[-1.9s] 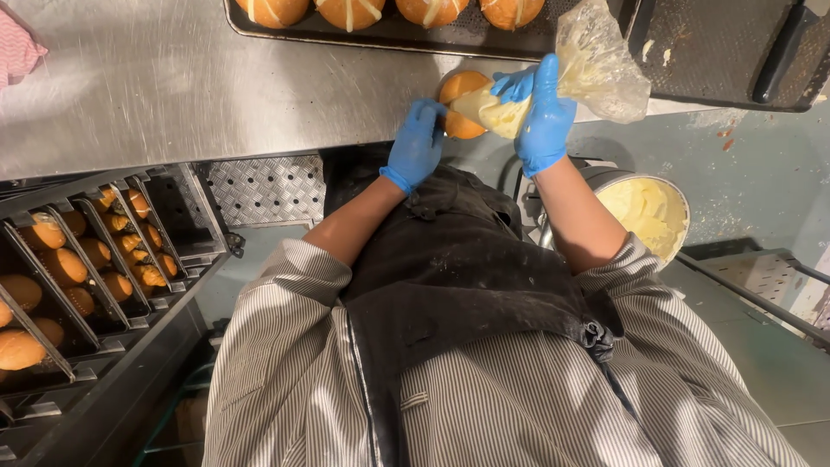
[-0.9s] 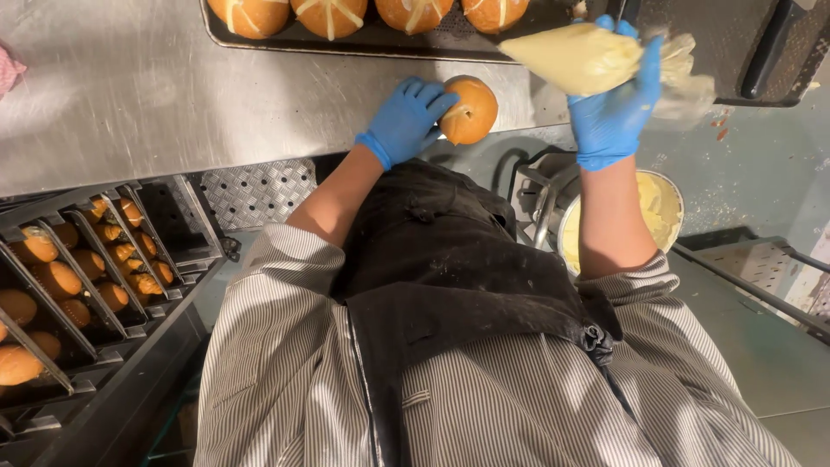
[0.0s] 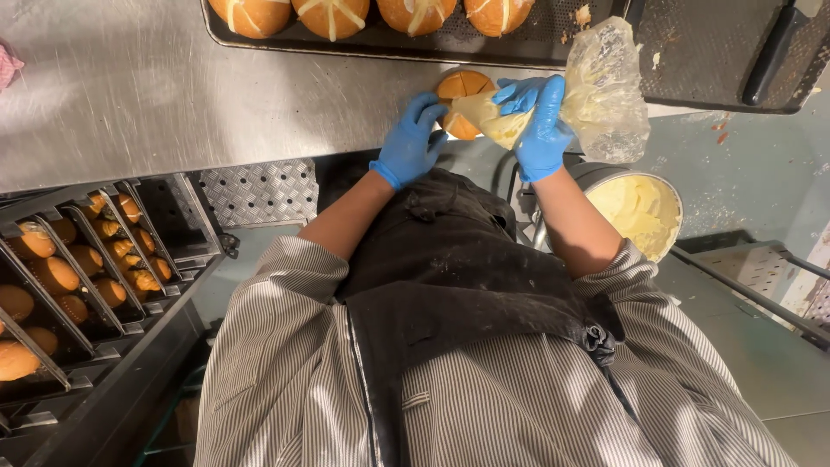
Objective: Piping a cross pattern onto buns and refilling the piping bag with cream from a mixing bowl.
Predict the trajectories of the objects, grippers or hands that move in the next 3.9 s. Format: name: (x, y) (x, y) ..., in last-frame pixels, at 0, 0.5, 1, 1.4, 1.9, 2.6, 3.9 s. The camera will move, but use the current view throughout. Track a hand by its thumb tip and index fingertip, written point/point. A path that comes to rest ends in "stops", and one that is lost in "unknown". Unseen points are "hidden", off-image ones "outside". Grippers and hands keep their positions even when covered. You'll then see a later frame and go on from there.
clear piping bag of cream: (551, 109) (562, 101) (603, 119) (582, 134) (586, 122) (543, 108) (544, 116)
round golden bun: (464, 102) (468, 100) (467, 112) (464, 123) (467, 97) (465, 97) (459, 101)
left hand: (443, 138)/(443, 109) (428, 115)/(448, 77) (433, 137)/(457, 105) (432, 144)/(448, 126) (442, 120)/(443, 116) (436, 129)/(435, 115) (433, 140)/(436, 103)
right hand: (557, 84)/(524, 105) (573, 71)/(542, 91) (666, 89)/(620, 109) (624, 106)/(580, 126) (642, 94)/(594, 114) (548, 79)/(521, 101) (545, 92)/(516, 111)

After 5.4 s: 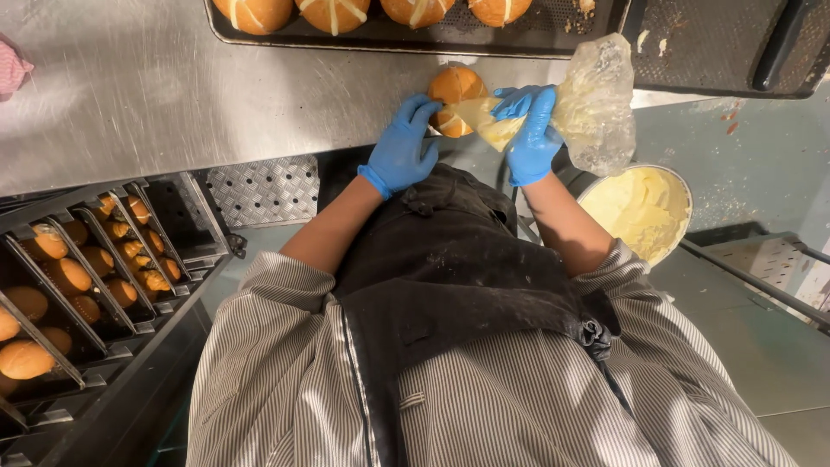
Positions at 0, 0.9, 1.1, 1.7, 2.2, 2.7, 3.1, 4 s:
clear piping bag of cream: (545, 115) (588, 109) (586, 120) (530, 125) (557, 113) (637, 128) (686, 158) (695, 153)
round golden bun: (458, 101) (452, 107) (452, 112) (450, 114) (449, 111) (481, 112) (558, 60) (592, 11)
left hand: (434, 147)/(438, 104) (422, 126)/(440, 98) (424, 141)/(437, 110) (422, 143)/(431, 129) (428, 137)/(421, 109) (468, 125)/(464, 106) (529, 59)/(536, 46) outside
right hand: (546, 91)/(519, 109) (649, 71)/(611, 98) (646, 83)/(603, 106) (531, 105)/(503, 121) (577, 79)/(551, 98) (695, 120)/(651, 95) (750, 155)/(710, 139) (760, 149)/(719, 143)

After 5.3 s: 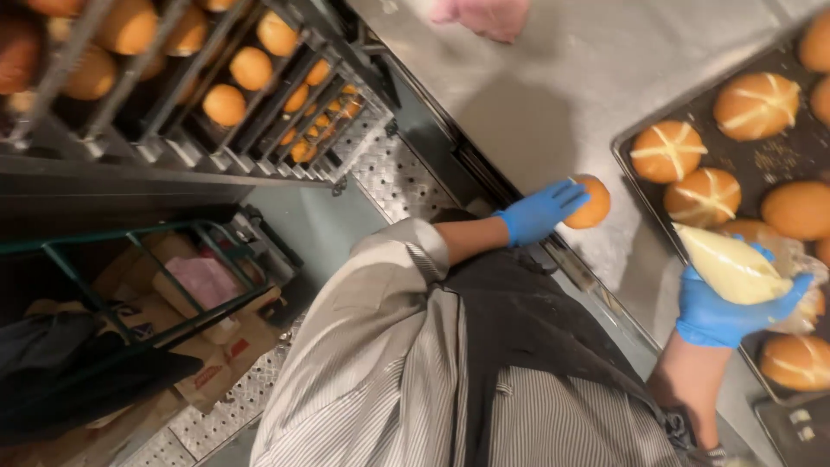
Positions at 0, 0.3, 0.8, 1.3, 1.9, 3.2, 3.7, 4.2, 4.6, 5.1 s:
clear piping bag of cream: (742, 267) (754, 319) (724, 308) (695, 269) (689, 251) (684, 243) (692, 252) (685, 259) (703, 270) (693, 271)
round golden bun: (584, 202) (600, 221) (612, 223) (616, 216) (619, 214) (620, 213) (618, 219) (631, 223) (628, 228) (627, 232)
left hand: (557, 215)/(585, 194) (571, 230)/(596, 222) (576, 232)/(600, 223) (576, 243)/(604, 220) (569, 243)/(597, 219) (568, 231)/(605, 217) (593, 207)/(628, 205) (577, 238)/(609, 224) (595, 216)/(635, 211) (576, 241)/(610, 230)
right hand: (761, 260)/(784, 243) outside/(784, 309) (795, 318)/(752, 297) (732, 263)/(701, 253) (694, 237)/(658, 239) (690, 224)/(657, 227) (706, 233)/(675, 239) (688, 236)/(658, 237) (701, 244)/(671, 244) (693, 246)/(663, 245)

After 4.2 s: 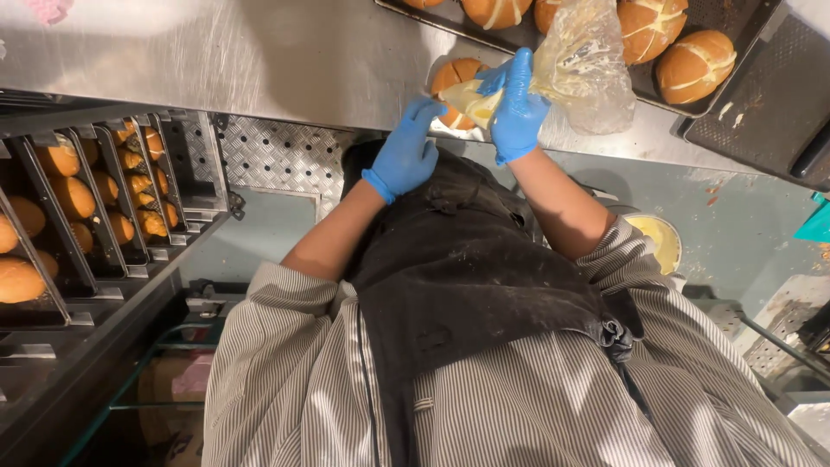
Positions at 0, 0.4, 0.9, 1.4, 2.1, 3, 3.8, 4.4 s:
clear piping bag of cream: (534, 86) (554, 89) (548, 94) (558, 105) (565, 106) (563, 107) (618, 188) (681, 233)
round golden bun: (460, 92) (466, 92) (466, 99) (468, 98) (481, 99) (466, 99) (484, 86) outside
left hand: (427, 144)/(443, 108) (429, 103)/(458, 69) (432, 144)/(450, 110) (431, 106)/(456, 82) (448, 108)/(477, 75) (439, 141)/(433, 116) (471, 107)/(467, 77) outside
right hand: (521, 60)/(497, 81) (535, 63)/(512, 81) (532, 69)/(507, 86) (535, 83)/(517, 92) (545, 85)/(526, 100) (537, 86)/(520, 93) (675, 188)/(644, 170) (734, 234)/(704, 224)

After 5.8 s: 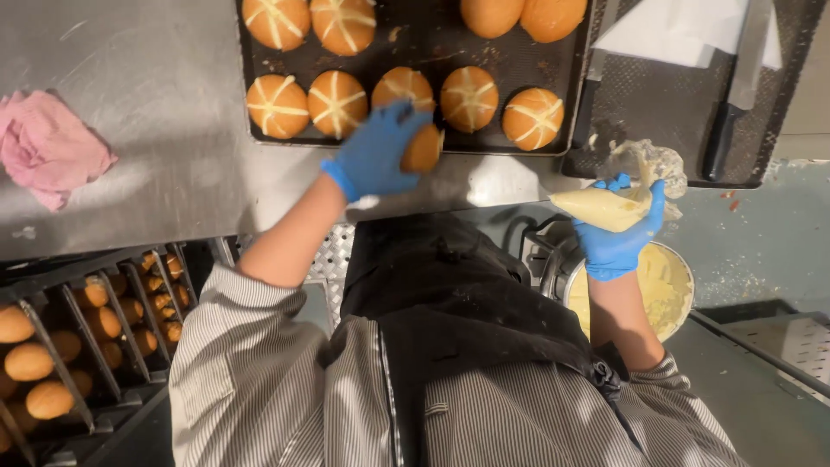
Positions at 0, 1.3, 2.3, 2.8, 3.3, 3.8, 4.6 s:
clear piping bag of cream: (616, 201) (425, 169) (430, 176) (421, 174) (441, 183) (438, 180) (430, 178)
round golden bun: (415, 145) (381, 186) stops
left hand: (416, 177)/(427, 115) (373, 221)/(368, 193) (350, 199)/(364, 176) (354, 223)/(359, 197) (356, 202)/(372, 182) (354, 196)/(361, 163) (353, 218)/(364, 191)
right hand: (664, 183)/(633, 171) (402, 164)/(395, 177) (405, 167)/(401, 171) (393, 163)/(387, 173) (413, 171)/(411, 173) (414, 166)/(413, 164) (409, 162)/(403, 171)

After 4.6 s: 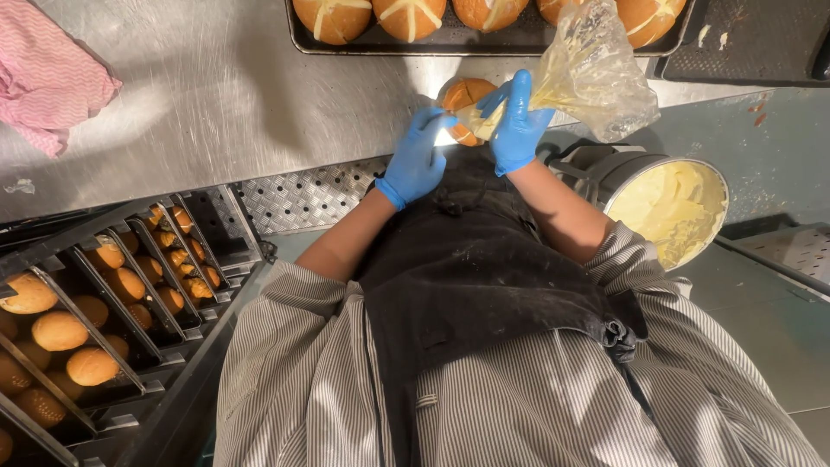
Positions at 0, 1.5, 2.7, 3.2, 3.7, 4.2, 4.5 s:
clear piping bag of cream: (547, 96) (562, 101) (531, 68) (542, 51) (732, 97) outside outside
round golden bun: (469, 110) (465, 120) (450, 99) (452, 97) (476, 94) outside outside
left hand: (435, 152)/(451, 118) (428, 128)/(455, 84) (437, 136)/(433, 112) (436, 129)/(423, 106) (469, 113)/(456, 97) outside outside
right hand: (523, 76)/(509, 89) (537, 79)/(517, 99) (490, 63)/(479, 83) (503, 49)/(496, 77) (785, 61)/(740, 105) outside outside

